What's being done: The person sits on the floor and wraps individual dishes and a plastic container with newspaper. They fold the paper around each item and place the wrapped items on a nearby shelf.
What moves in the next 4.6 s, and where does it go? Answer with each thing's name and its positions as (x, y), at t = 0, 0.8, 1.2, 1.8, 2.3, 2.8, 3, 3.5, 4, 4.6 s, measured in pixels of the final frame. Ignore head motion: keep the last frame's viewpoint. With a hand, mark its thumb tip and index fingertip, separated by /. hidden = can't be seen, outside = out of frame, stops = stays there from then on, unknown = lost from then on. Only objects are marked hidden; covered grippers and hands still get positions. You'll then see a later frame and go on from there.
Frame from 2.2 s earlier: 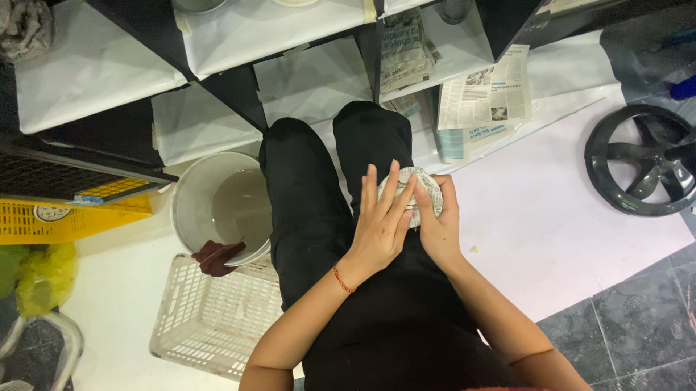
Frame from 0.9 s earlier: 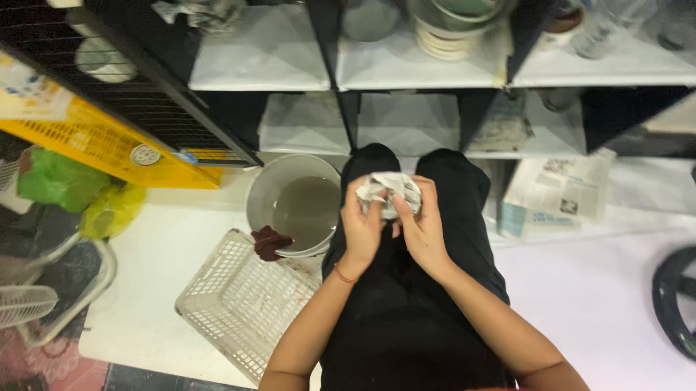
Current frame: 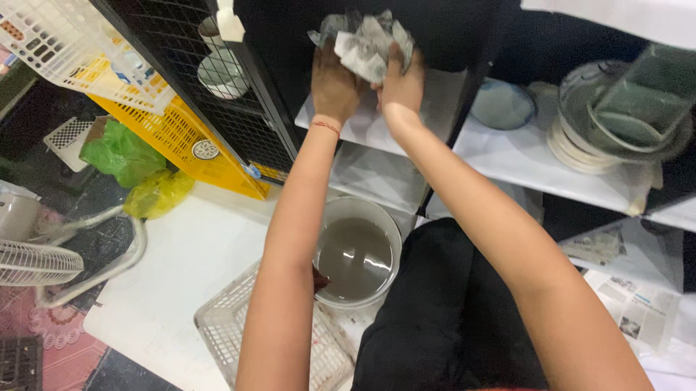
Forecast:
round newspaper-wrapped dish: (368, 52) (344, 34) stops
newspaper sheet with blue headlines: (593, 244) (593, 244) (593, 244) (593, 244) (593, 244) (605, 259) (670, 281) (640, 331) (658, 373) outside
left hand: (358, 69)/(351, 39) (348, 40)/(344, 19) (351, 48)/(344, 24) (418, 148)/(426, 121) (593, 306)/(610, 291) (592, 302)/(607, 288) (610, 298)/(600, 258) (575, 313)/(585, 306) (631, 385)/(641, 344) (589, 370)/(614, 371)
right hand: (393, 45)/(399, 43) (356, 29)/(368, 18) (368, 40)/(385, 41) (423, 193)/(425, 173) (624, 274)/(632, 269) (635, 254)/(636, 253) (693, 306)/(687, 307) (630, 389)/(674, 369) outside outside

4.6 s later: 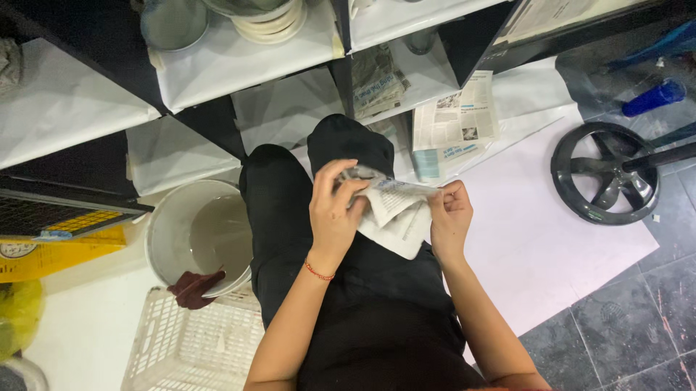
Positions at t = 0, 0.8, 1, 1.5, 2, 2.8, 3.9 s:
newspaper sheet with blue headlines: (393, 209) (346, 192) (354, 185) (356, 196) (353, 207) (346, 207) (336, 199)
left hand: (363, 194)/(365, 182) (305, 198)/(260, 180) (317, 198)/(282, 168) (296, 205)/(281, 200) (343, 206)/(338, 206) (359, 202)/(360, 196) (385, 200)/(375, 162)
right hand: (436, 189)/(438, 197) (417, 187)/(416, 188) (419, 183)/(425, 182) (436, 174)/(448, 181) (421, 175)/(417, 167) (414, 174)/(415, 160) (385, 163)/(393, 140)

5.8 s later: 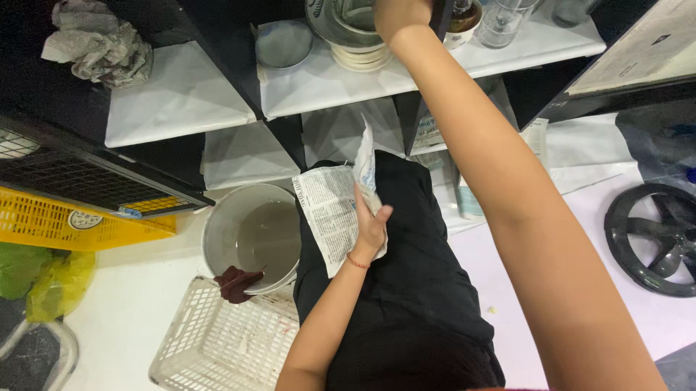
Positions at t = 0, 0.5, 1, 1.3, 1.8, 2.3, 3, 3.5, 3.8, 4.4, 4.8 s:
newspaper sheet with blue headlines: (340, 206) (340, 193) (377, 209) (368, 215) (368, 214) (379, 215) (388, 263) (397, 250) (400, 243) (401, 256) (398, 255)
green rectangular divided dish: (361, 7) (365, 3) (366, 22) (417, 153) (422, 227) (429, 222) (431, 226) (432, 211) (437, 214) (429, 226) (429, 232)
left hand: (384, 205)/(368, 178) (368, 178)/(369, 167) (435, 230)/(447, 208) (435, 257)/(433, 228) (412, 208)/(405, 176) (327, 208)/(304, 182) (423, 215)/(431, 192) (413, 192)/(419, 186) (408, 202)/(428, 188) (409, 198)/(405, 201) (412, 197)/(406, 201)
right hand: (386, 7)/(387, 9) outside (400, 11)/(400, 11) (436, 164)/(444, 146) (433, 233)/(434, 223) (441, 229)/(455, 200) (443, 214)/(437, 197) (454, 206)/(452, 198) (455, 214)/(459, 194) (448, 216)/(452, 207) (444, 222)/(446, 222)

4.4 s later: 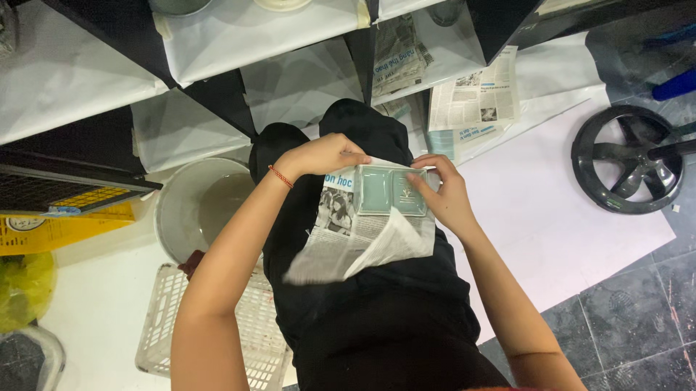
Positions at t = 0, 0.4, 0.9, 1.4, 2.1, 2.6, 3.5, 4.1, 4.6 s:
newspaper sheet with blue headlines: (364, 226) (361, 225) (368, 196) (365, 220) (368, 209) (367, 201) (370, 194) (383, 194) (372, 193)
left hand: (367, 162)/(365, 165) (371, 160)/(365, 164) (362, 108)/(364, 111) (367, 171)/(376, 167) (365, 219)/(374, 195) (376, 227)/(381, 210) (336, 187)/(320, 164) (352, 195)/(344, 167) (333, 175)/(342, 173)
right hand: (411, 178)/(414, 167) (407, 185)/(410, 184) (406, 181)/(411, 178) (398, 181)/(403, 172) (427, 201)/(404, 196) (396, 228)/(404, 225) (400, 181)/(418, 171) (399, 181)/(411, 169) (403, 180)/(412, 173)

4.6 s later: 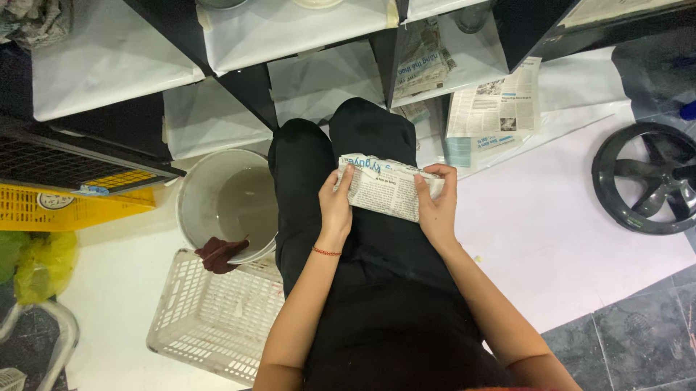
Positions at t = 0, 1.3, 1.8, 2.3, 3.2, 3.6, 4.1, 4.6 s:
newspaper sheet with blue headlines: (386, 188) (380, 202) (378, 204) (369, 205) (350, 206) (330, 195) (318, 195) (302, 96)
left hand: (349, 169)/(357, 168) (347, 181)/(364, 182) (341, 181)/(365, 181) (332, 181)/(353, 183) (318, 179)/(340, 163) (317, 174)/(335, 175) (314, 171)/(307, 179) (291, 92)/(292, 113)
right hand: (418, 176)/(427, 170) (427, 168)/(416, 189) (434, 170)/(407, 186) (407, 191)/(420, 164) (403, 178)/(398, 172) (387, 162)/(374, 159) (361, 161)/(347, 163) (335, 76)/(331, 88)

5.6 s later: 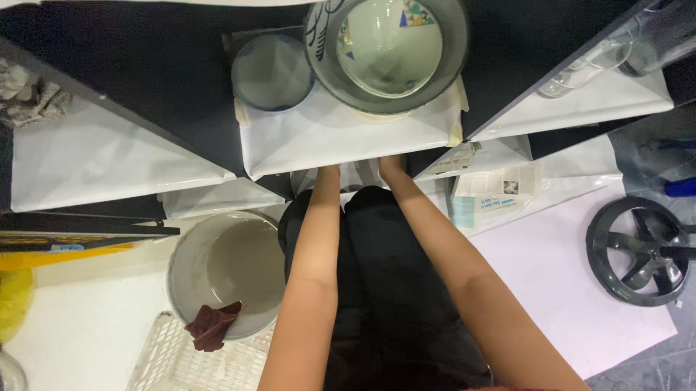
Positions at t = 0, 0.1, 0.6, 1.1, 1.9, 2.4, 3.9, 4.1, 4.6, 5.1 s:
newspaper sheet with blue text panel: (452, 161) (452, 161) (452, 161) (454, 160) (520, 252) (468, 322) (417, 358) (393, 368) (330, 310) (281, 287)
left hand: (336, 118)/(330, 121) (338, 121)/(333, 124) (363, 159)/(348, 149) (349, 174)/(342, 160) (470, 243)/(475, 238) (425, 284)/(447, 273) (397, 337)/(382, 302) (307, 303)/(295, 289) (299, 239)/(293, 239) (306, 248)/(274, 247)
right hand: (377, 129)/(383, 127) (380, 132)/(384, 129) (461, 167)/(481, 146) (461, 144)/(470, 131) (502, 265)/(525, 256) (442, 337)/(480, 299) (459, 321)/(472, 314) (460, 310)/(448, 301) (395, 264)/(380, 251) (304, 76)/(301, 70)

